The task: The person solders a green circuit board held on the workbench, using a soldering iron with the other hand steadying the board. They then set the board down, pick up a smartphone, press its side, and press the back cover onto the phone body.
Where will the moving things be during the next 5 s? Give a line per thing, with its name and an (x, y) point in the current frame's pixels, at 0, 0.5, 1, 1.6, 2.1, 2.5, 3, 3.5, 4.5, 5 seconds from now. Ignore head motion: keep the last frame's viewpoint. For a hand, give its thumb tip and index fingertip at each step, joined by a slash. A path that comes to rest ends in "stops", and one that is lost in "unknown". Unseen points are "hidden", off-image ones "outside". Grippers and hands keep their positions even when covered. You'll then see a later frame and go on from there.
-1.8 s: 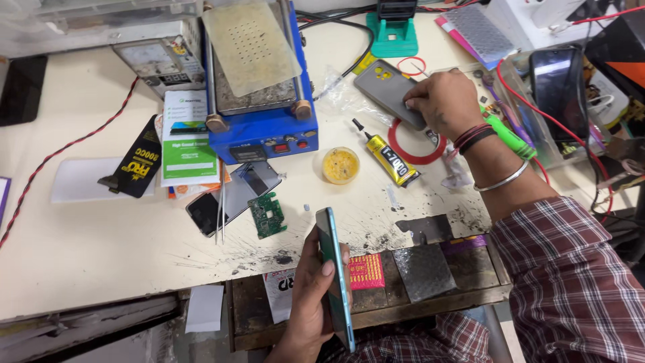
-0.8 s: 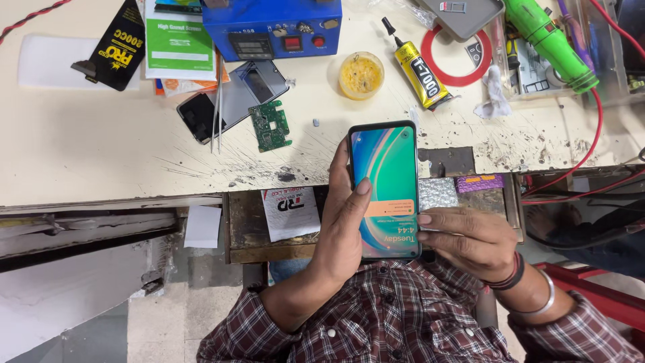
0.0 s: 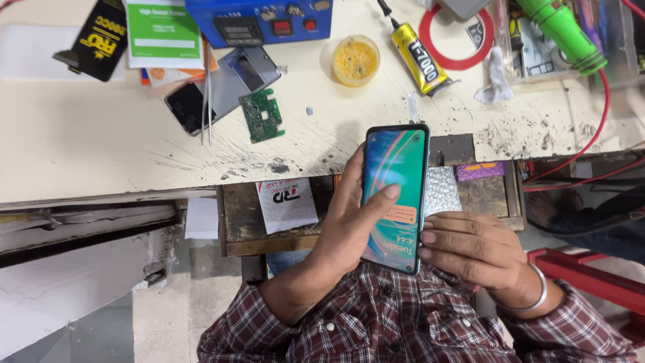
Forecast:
blue smartphone: (394, 199) (391, 203) (395, 212) (404, 237) (399, 258) (374, 261) (335, 238) (387, 225) (374, 197) (377, 185)
wooden workbench drawer: (371, 210) (371, 210) (371, 210) (371, 210) (371, 210) (371, 210) (372, 224) stops
left hand: (394, 188)/(379, 140) (403, 197)/(389, 149) (407, 208)/(393, 155) (419, 232)/(406, 179) (412, 256)/(414, 205) (365, 263)/(414, 223) (320, 238)/(373, 198) (378, 216)/(427, 200) (363, 195)/(408, 188) (366, 177)/(414, 178)
right hand: (438, 265)/(426, 250) (425, 281)/(415, 273) (418, 285)/(414, 285) (439, 300)/(426, 291) (433, 255)/(443, 240) (420, 228)/(424, 202) (401, 260)/(423, 248) (431, 230)/(433, 220) (421, 193)/(413, 187) (423, 185)/(418, 177)

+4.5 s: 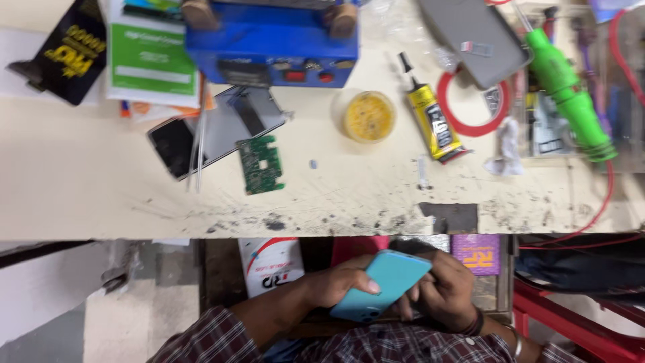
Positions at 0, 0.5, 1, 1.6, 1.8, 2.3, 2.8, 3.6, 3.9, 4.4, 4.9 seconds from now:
blue smartphone: (381, 286) (387, 278) (387, 286) (398, 301) (401, 304) (401, 304) (416, 311) (408, 315) (406, 315) (393, 301) (394, 300)
left hand: (371, 288)/(416, 276) (377, 273)/(425, 269) (378, 282)/(425, 276) (391, 291)/(438, 282) (392, 293)/(439, 281) (392, 297)/(441, 281) (412, 302)/(455, 284) (403, 298)/(451, 290) (403, 298)/(449, 288) (370, 253)/(429, 269) (371, 247)/(429, 272)
right hand: (425, 271)/(416, 264) (427, 263)/(423, 253) (424, 269)/(422, 267) (427, 279)/(427, 273) (447, 282)/(448, 273) (499, 243)/(502, 230) (565, 263)/(571, 248) (566, 233)/(581, 217) (569, 195)/(591, 172) (447, 283)/(446, 264) (438, 280)/(435, 263)

